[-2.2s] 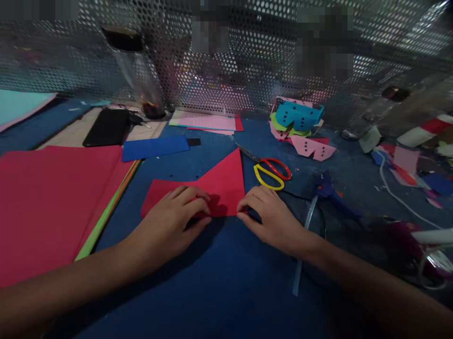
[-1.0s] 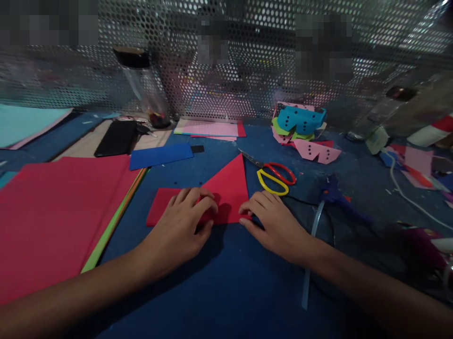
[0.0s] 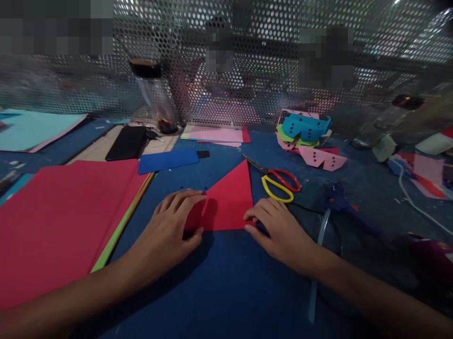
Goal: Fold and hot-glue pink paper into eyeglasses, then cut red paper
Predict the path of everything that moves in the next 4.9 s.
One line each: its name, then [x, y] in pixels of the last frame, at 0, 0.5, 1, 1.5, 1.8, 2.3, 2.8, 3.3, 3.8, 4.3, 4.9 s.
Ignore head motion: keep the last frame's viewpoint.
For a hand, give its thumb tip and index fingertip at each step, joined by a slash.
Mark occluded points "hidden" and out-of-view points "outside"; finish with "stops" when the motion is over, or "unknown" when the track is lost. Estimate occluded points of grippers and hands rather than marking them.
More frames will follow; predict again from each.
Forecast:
left hand: [199, 225]/[208, 198] [195, 225]/[202, 198] [188, 225]/[193, 194] [184, 224]/[185, 189] [185, 223]/[184, 188] [183, 223]/[183, 189] [180, 223]/[179, 187] [185, 224]/[181, 188] [181, 223]/[180, 189] [176, 224]/[179, 190] [169, 226]/[177, 190]

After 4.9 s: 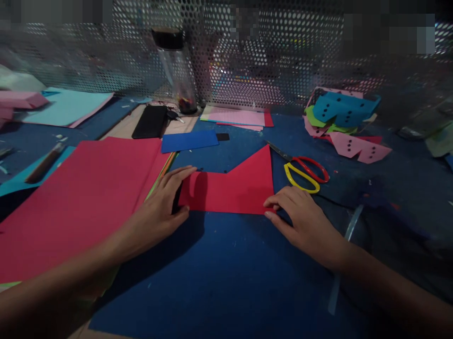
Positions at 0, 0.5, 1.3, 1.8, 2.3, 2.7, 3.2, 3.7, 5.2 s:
left hand: [190, 203]/[198, 170] [187, 202]/[194, 170] [174, 204]/[194, 175] [198, 203]/[205, 200] [202, 211]/[210, 210] [203, 209]/[204, 212] [202, 209]/[204, 210] [199, 206]/[202, 212] [194, 214]/[200, 214]

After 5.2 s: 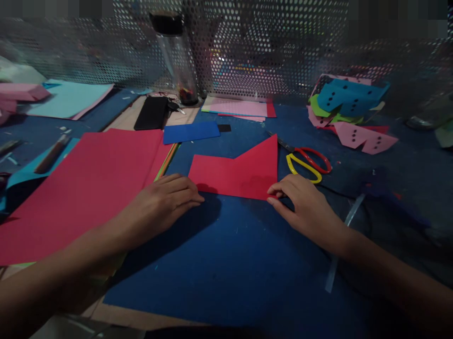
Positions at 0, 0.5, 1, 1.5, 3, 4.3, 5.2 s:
folded red paper sheet: [241, 175] [240, 175] [241, 175] [241, 174] [240, 165] [244, 175] [242, 175]
left hand: [197, 202]/[203, 202] [197, 197]/[199, 202] [197, 200]/[213, 202] [198, 195]/[204, 194] [223, 189]/[220, 184] [224, 190]/[217, 186] [203, 186]/[215, 188]
right hand: [272, 198]/[270, 195] [272, 198]/[270, 195] [272, 198]/[270, 195] [272, 198]/[270, 194] [235, 192]/[237, 192] [282, 200]/[273, 195] [282, 200]/[274, 195]

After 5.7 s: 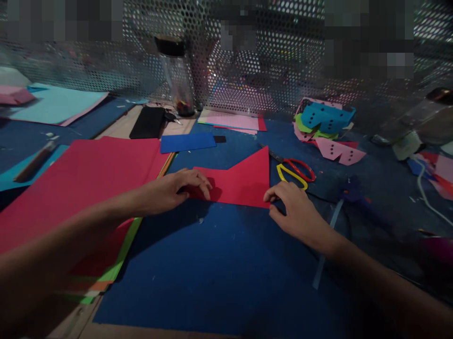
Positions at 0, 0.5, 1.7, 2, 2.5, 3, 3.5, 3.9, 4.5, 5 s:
folded red paper sheet: [236, 183] [235, 183] [240, 182] [239, 183] [239, 185] [251, 163] [259, 187] [243, 208] [242, 217] [244, 220]
left hand: [188, 194]/[209, 199] [199, 181]/[206, 184] [218, 168]/[219, 164] [239, 162]/[237, 158] [251, 164]/[247, 163] [226, 130]/[217, 133] [205, 144]/[198, 154] [190, 183]/[188, 196] [235, 203]/[240, 200] [238, 199]/[240, 197]
right hand: [275, 206]/[267, 202] [272, 198]/[269, 192] [268, 183]/[259, 171] [268, 183]/[259, 182] [269, 181]/[263, 178] [304, 155]/[301, 148] [311, 154]/[307, 147] [277, 168]/[272, 178] [274, 182]/[266, 183] [273, 185]/[265, 184]

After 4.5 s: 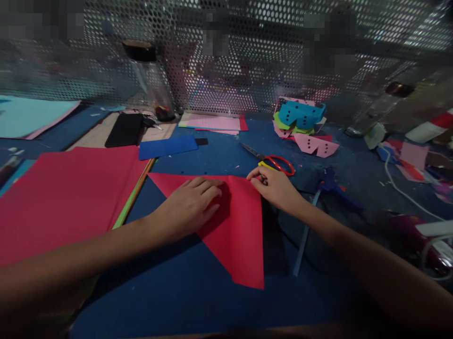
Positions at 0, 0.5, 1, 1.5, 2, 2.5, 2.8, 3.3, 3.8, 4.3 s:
left hand: [217, 203]/[222, 200] [220, 200]/[222, 197] [220, 200]/[222, 197] [222, 204]/[224, 197] [220, 205]/[225, 195] [225, 215]/[233, 195] stops

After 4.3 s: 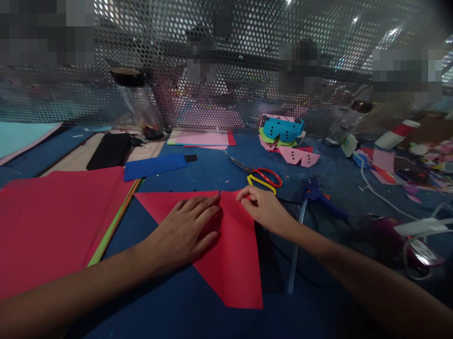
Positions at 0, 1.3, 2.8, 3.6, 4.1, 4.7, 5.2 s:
folded red paper sheet: [223, 238] [225, 237] [226, 234] [225, 234] [225, 234] [226, 229] [226, 230]

